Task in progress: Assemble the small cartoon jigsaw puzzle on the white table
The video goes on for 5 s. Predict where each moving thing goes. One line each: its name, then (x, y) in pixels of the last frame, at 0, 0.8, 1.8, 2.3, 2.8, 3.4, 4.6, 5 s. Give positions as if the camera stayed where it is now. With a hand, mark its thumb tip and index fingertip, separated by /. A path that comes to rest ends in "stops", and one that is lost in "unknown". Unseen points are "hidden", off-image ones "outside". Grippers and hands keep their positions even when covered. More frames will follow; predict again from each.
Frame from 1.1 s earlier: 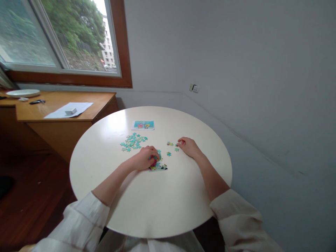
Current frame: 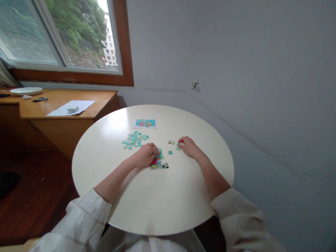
pink and teal puzzle piece: (180, 143) (174, 143) (160, 155) (160, 156) (158, 156) (158, 158) hidden hidden
left hand: (151, 155)/(159, 157) (152, 156)/(159, 157) (155, 156)/(160, 157) (159, 159)/(160, 156) (159, 157)/(162, 156) (159, 161)/(162, 162) (155, 159)/(161, 163) (153, 154)/(159, 156)
right hand: (178, 145)/(178, 143) (172, 144)/(173, 142) (162, 159)/(161, 160) (162, 160)/(162, 159) (166, 149)/(169, 149) (169, 145)/(172, 146) (175, 144)/(174, 145) (171, 149)/(171, 148)

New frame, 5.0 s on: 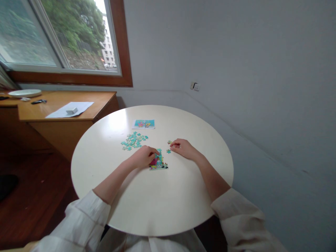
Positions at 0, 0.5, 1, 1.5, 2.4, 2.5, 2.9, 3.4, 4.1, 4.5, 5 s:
yellow puzzle piece with dark markings: (169, 142) (169, 142) (169, 142) (169, 142) (169, 143) (169, 144) (169, 145) (169, 146) (168, 145) (162, 149) (159, 147)
left hand: (152, 155)/(159, 157) (151, 149)/(155, 150) (153, 152)/(159, 150) (154, 156)/(162, 155) (160, 160)/(163, 151) (160, 162)/(163, 153) (160, 161)/(163, 153) (160, 161)/(163, 154) (159, 157)/(163, 152) (161, 151)/(160, 151) (159, 148)/(158, 151)
right hand: (171, 149)/(170, 148) (169, 153)/(169, 150) (169, 151)/(170, 150) (167, 151)/(169, 151) (171, 144)/(170, 142) (170, 145)/(169, 143) (170, 146)/(170, 145) (170, 147)/(170, 145) (168, 147)/(170, 146) (162, 152)/(165, 150) (164, 149)/(163, 147)

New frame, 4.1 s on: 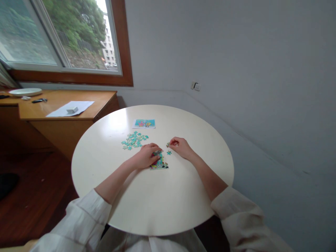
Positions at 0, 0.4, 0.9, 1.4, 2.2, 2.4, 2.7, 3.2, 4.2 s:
yellow puzzle piece with dark markings: (168, 145) (162, 148) (159, 147) (157, 146) (158, 147) (158, 147) (158, 149) (159, 153) (159, 154)
left hand: (159, 156)/(163, 151) (161, 151)/(160, 150) (159, 148)/(158, 150) (159, 149)/(159, 147) (159, 148)/(160, 148) (158, 148)/(159, 149) (159, 151)/(160, 151) (160, 156)/(161, 154) (159, 157)/(162, 154)
right hand: (168, 147)/(170, 146) (162, 151)/(165, 150) (164, 148)/(164, 146) (166, 148)/(164, 148) (163, 149)/(164, 151) (165, 152)/(166, 154) stops

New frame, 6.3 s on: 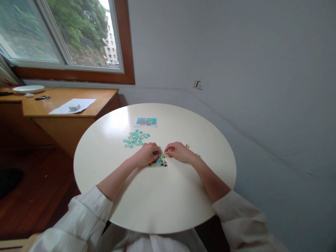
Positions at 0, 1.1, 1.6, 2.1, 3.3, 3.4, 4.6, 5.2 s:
black, red and yellow puzzle piece: (187, 146) (187, 146) (187, 146) (187, 146) (187, 146) (187, 146) (182, 145) (164, 152)
left hand: (158, 155)/(161, 155) (157, 154)/(163, 154) (156, 157)/(165, 157) (154, 154)/(162, 154) (153, 151)/(160, 153) (153, 151)/(159, 153) (155, 150)/(159, 151) (165, 154)/(164, 154)
right hand: (166, 153)/(165, 155) (166, 148)/(169, 149) (171, 151)/(171, 149) (171, 151)/(172, 150) (183, 145)/(182, 146) (187, 143)/(185, 144) (181, 146)/(183, 145) (163, 154)/(165, 152)

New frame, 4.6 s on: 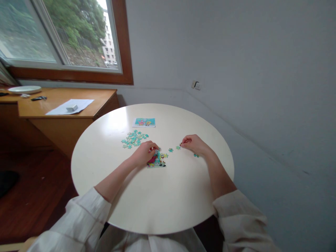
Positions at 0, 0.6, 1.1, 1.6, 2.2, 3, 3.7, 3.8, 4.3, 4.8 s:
black, red and yellow puzzle piece: (182, 145) (163, 152) (161, 154) (163, 157) stops
left hand: (154, 150)/(159, 151) (164, 153)/(163, 154) (163, 155)/(162, 156) (165, 158)/(163, 160) (164, 158)/(162, 160) (163, 159)/(163, 160) (164, 159)/(162, 160) (164, 160)/(162, 160) (160, 155)/(158, 154) (161, 156)/(162, 157)
right hand: (180, 145)/(182, 145) (162, 154)/(165, 152) (164, 151)/(165, 150) stops

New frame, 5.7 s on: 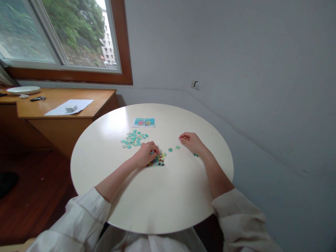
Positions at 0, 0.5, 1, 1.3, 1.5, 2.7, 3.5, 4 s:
teal puzzle piece with dark patch: (196, 155) (196, 155) (196, 155) (194, 154) (192, 153) (165, 151) (162, 148) (162, 146)
left hand: (155, 154)/(159, 156) (154, 152)/(158, 154) (154, 153)/(157, 154) (154, 153)/(157, 154) (153, 152)/(156, 154) (163, 151)/(162, 153) (162, 149)/(160, 149) (162, 149)/(157, 148)
right hand: (179, 140)/(179, 140) (181, 144)/(181, 144) (191, 155)/(190, 152) (197, 157)/(196, 154) (194, 155)/(194, 153) (167, 152)/(167, 151) (164, 149)/(164, 148) (165, 148)/(164, 148)

